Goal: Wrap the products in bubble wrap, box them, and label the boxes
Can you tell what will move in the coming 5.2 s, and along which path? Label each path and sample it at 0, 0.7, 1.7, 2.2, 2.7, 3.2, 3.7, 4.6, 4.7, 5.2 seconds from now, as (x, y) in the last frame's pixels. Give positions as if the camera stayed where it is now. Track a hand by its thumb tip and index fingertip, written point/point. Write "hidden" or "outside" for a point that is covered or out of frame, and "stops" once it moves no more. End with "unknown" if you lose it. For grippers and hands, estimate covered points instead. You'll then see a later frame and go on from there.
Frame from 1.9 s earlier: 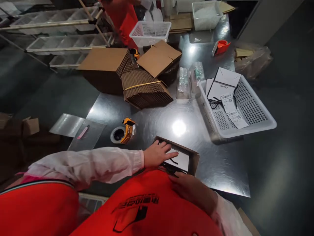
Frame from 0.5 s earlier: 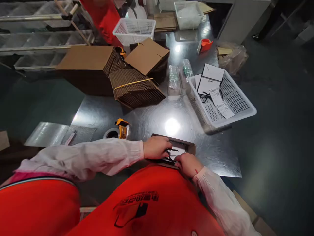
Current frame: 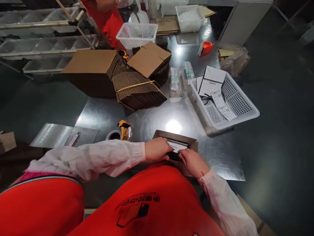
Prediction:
small cardboard box: (176, 147) (177, 148) (175, 154) (175, 153) (176, 151) (175, 153) (175, 150) (168, 149) (169, 149) (164, 151)
white paper gift bag: (176, 147) (177, 148) (174, 153) (173, 151) (176, 149) (172, 153) (173, 151) hidden hidden hidden
yellow tape dispenser: (121, 132) (121, 132) (121, 132) (121, 132) (121, 132) (121, 132) (121, 132) (121, 132) (121, 132) (113, 132)
left hand: (168, 158)/(169, 152) (170, 155)/(172, 149) (160, 155)/(162, 155) (158, 157)/(156, 160) (171, 156)/(174, 154) (166, 153)/(169, 151) (176, 148)/(174, 151) (165, 165)/(164, 145) (162, 166)/(161, 144) (120, 138)/(119, 130)
right hand: (180, 155)/(178, 156) (183, 149)/(180, 150) (180, 159)/(178, 162) (180, 159)/(178, 162) (184, 160)/(186, 164) (174, 153)/(172, 148) (180, 161)/(181, 162) (173, 148)/(179, 136) (163, 156)/(167, 142) (160, 155)/(159, 145)

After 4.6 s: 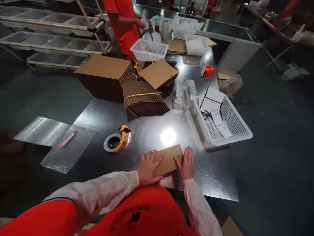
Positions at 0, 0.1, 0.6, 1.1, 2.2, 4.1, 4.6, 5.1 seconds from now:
small cardboard box: (167, 161) (169, 160) (163, 162) (167, 164) (170, 161) (140, 173) (151, 160) (161, 150)
yellow tape dispenser: (119, 140) (119, 140) (113, 136) (144, 158) (164, 165) (67, 225) (74, 207) (128, 158)
left hand: (163, 177)/(164, 156) (160, 178)/(161, 155) (119, 143)/(119, 135) (138, 170)/(149, 156) (149, 175)/(165, 162) outside/(90, 215) (79, 225)/(99, 198) (138, 169)/(147, 152)
right hand: (172, 160)/(179, 149) (162, 167)/(167, 153) (159, 166)/(159, 155) (163, 166)/(158, 161) (194, 147)/(191, 153) (143, 148)/(151, 160) unknown

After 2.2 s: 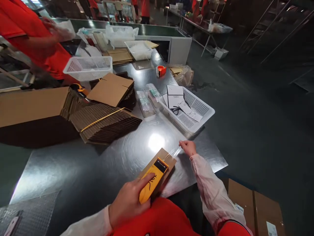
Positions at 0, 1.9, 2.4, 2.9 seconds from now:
small cardboard box: (161, 168) (138, 198) (144, 178) (149, 161)
yellow tape dispenser: (153, 179) outside outside (123, 183)
left hand: (145, 197)/(155, 174) outside outside (129, 199)/(132, 175)
right hand: (176, 142)/(176, 149) (129, 172)/(143, 178) unknown

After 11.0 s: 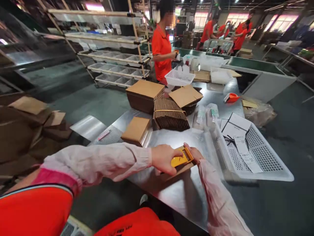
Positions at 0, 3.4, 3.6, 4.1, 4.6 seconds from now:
yellow tape dispenser: (181, 157) (140, 153) stops
small cardboard box: hidden (202, 171) (197, 172) (204, 179) (204, 187)
left hand: (171, 173)/(180, 158) (203, 168)/(207, 153) (195, 167)/(207, 147) (195, 181)/(191, 179) (212, 164)/(218, 165)

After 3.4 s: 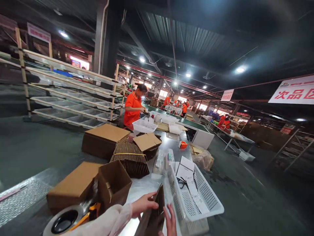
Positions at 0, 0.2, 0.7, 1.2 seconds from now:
small cardboard box: (153, 215) (148, 218) (154, 226) (153, 233)
left hand: (154, 210)/(159, 192) (146, 212)/(158, 185) (145, 233)/(140, 232) (161, 201)/(166, 201)

